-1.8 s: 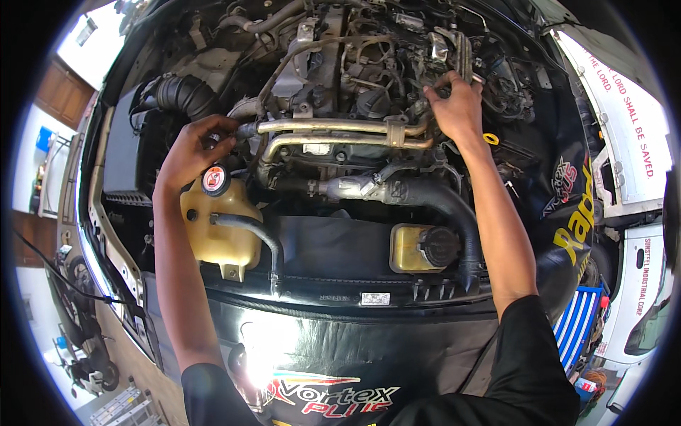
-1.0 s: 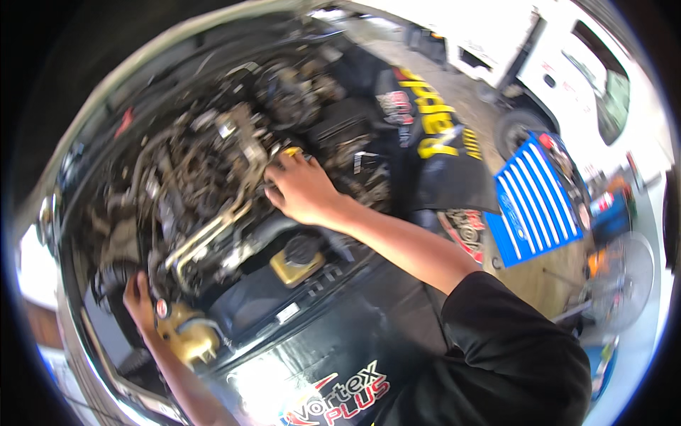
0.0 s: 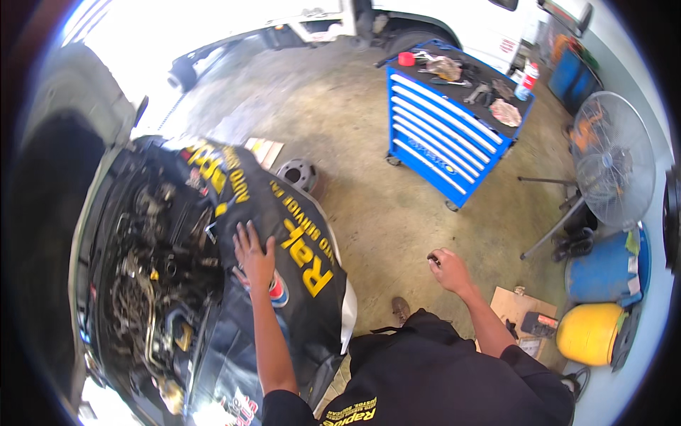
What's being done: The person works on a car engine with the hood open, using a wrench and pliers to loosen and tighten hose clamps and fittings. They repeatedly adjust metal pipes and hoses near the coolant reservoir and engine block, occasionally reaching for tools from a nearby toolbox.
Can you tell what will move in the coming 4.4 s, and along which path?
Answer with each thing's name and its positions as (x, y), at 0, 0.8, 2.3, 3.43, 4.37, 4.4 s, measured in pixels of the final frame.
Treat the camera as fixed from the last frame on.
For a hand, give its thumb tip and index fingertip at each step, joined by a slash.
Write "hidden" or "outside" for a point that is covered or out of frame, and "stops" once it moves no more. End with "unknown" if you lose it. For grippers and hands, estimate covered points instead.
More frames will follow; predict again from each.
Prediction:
blue-handled slip-joint pliers: hidden hidden (452, 65) (333, 221) (234, 400) (231, 402)
left hand: (267, 240)/(249, 225) (265, 230)/(260, 225) (249, 204)/(239, 212) (362, 218)/(332, 228) (243, 407)/(237, 399) (238, 411)/(233, 401)
right hand: (432, 263)/(433, 260) (446, 136)/(447, 139) (447, 74)/(457, 74) (356, 188)/(344, 193) (224, 377)/(219, 378) (220, 377)/(215, 378)

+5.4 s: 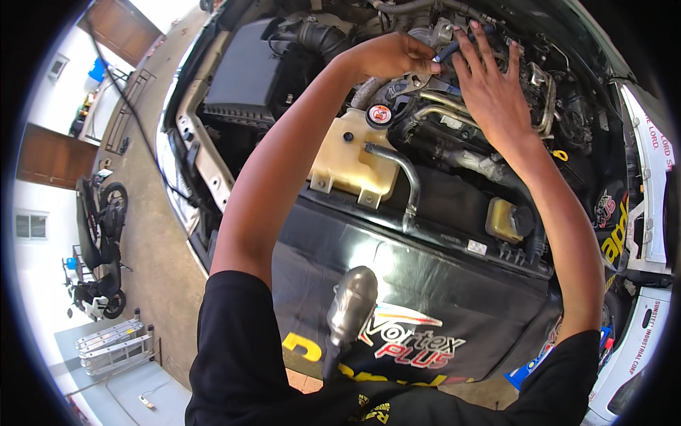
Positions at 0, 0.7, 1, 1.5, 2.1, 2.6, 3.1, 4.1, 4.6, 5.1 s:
blue-handled slip-joint pliers: (426, 72) (418, 78) (416, 80) (421, 79) (422, 76) (431, 81) (442, 87) (453, 88) (461, 90) (454, 88)
metal spring hose clamp: hidden hidden hidden hidden hidden hidden (407, 86) (417, 86) (426, 89) (420, 89)
left hand: (446, 75)/(437, 62) (433, 71)/(434, 72) (431, 72)/(429, 74) (425, 58)/(424, 61) (395, 99)/(400, 79) (398, 96)/(397, 79) (402, 96)/(399, 80) (407, 97)/(403, 78) (411, 100)/(408, 81) (412, 100)/(409, 79)
right hand: (482, 83)/(463, 53) (467, 86)/(453, 53) (467, 87)/(452, 53) (475, 87)/(438, 47) (471, 89)/(447, 59) (479, 96)/(462, 66) (491, 104)/(470, 72) (503, 111)/(481, 76) (511, 121)/(489, 91) (506, 116)/(483, 84)

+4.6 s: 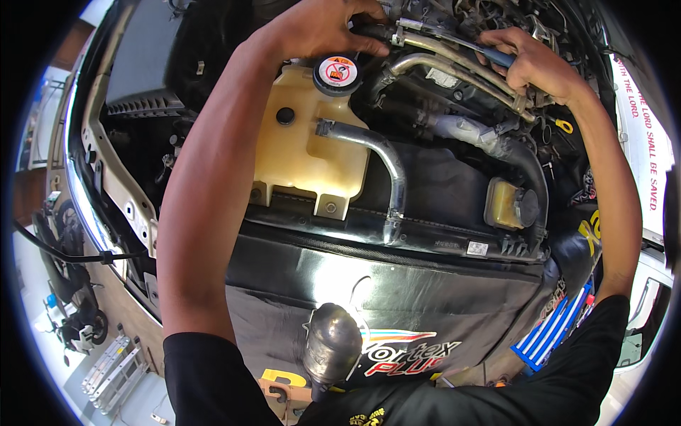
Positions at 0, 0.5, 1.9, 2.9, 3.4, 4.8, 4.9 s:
blue-handled slip-joint pliers: (449, 37) (440, 34) (440, 32) (439, 44) (435, 59) (441, 95) (437, 89)
left hand: (383, 50)/(376, 23) (383, 49)/(377, 21) (382, 42)/(376, 22) (375, 46)/(380, 21) (374, 53)/(381, 24) (372, 31)/(387, 26) (374, 30)/(388, 25)
right hand: (521, 86)/(486, 43) (515, 79)/(479, 33) (512, 65)/(473, 28) (501, 84)/(480, 32) (492, 105)/(477, 51) (481, 159)/(445, 129) (475, 145)/(442, 127)

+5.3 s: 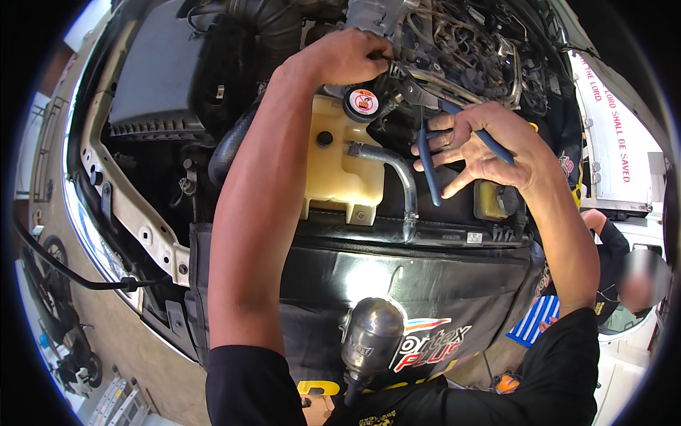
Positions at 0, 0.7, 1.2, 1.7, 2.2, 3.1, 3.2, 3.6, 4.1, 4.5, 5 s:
blue-handled slip-joint pliers: (426, 103) (425, 115) (417, 119) (425, 115) (419, 119) (420, 118) (418, 121) (418, 120) (422, 118) (492, 159) (501, 236)
left hand: (379, 62)/(386, 56) (382, 67)/(387, 58) (387, 62)/(383, 53) (389, 64)/(385, 55) (388, 64)/(384, 55) (389, 65)/(386, 57) (389, 66)/(385, 57) (389, 65)/(387, 56) (394, 70)/(387, 59) (401, 75)/(381, 64) (386, 75)/(368, 57)
right hand: (453, 134)/(445, 144) (439, 162)/(416, 140) (428, 168)/(410, 142) (439, 157)/(420, 147) (432, 165)/(417, 150) (433, 164)/(415, 150) (432, 167)/(414, 152) (434, 168)/(416, 154) (445, 170)/(431, 162) (503, 222)/(476, 173) (496, 290)/(486, 241)

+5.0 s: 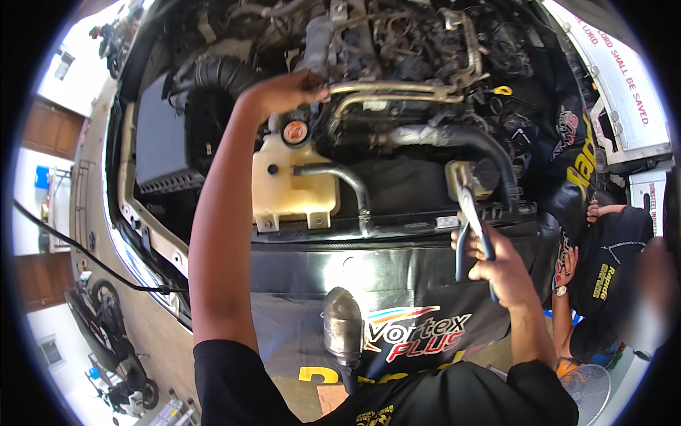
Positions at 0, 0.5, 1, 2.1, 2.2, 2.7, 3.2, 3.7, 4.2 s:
blue-handled slip-joint pliers: (470, 215) (488, 279) stops
twin metal pipe assembly: (441, 93) (441, 93) (441, 93) (426, 98) (426, 96) (429, 97) stops
left hand: (330, 96)/(319, 82) (186, 315)/(216, 313) (417, 383)/(420, 372) (348, 93)/(350, 99) (348, 92)/(348, 96) (351, 94)/(350, 96) (349, 97)/(349, 98) (354, 96)/(350, 96) (361, 94)/(359, 101)
right hand: (477, 273)/(463, 224) (485, 300)/(499, 272) (493, 301)/(501, 280) (458, 76)/(474, 70) (458, 73)/(476, 66) (465, 72)/(478, 64) (470, 78)/(481, 70) stops

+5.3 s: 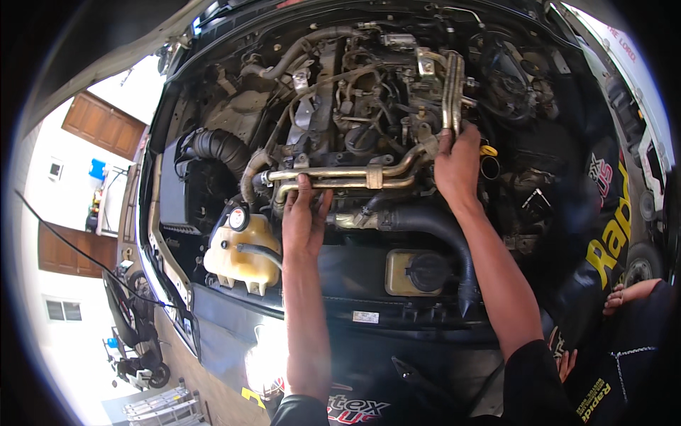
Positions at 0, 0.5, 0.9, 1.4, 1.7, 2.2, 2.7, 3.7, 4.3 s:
twin metal pipe assembly: (375, 177) (344, 169) (343, 167) (347, 169) (361, 171) (377, 171) stops
small bolt: hidden hidden hidden hidden hidden hidden (483, 118) (392, 149) (388, 150)
left hand: (301, 176)/(309, 175) (290, 172)/(298, 171) (290, 169)/(296, 170) (292, 171)/(297, 171) (296, 176)/(300, 177) (304, 172)/(310, 175) stops
right hand: (449, 131)/(460, 123) (458, 130)/(463, 138) (554, 197)/(552, 191) (544, 205)/(543, 205) (540, 202)/(539, 202) (540, 201)/(547, 194) (481, 124)/(480, 110) (399, 150)/(394, 142) (396, 153)/(393, 144)

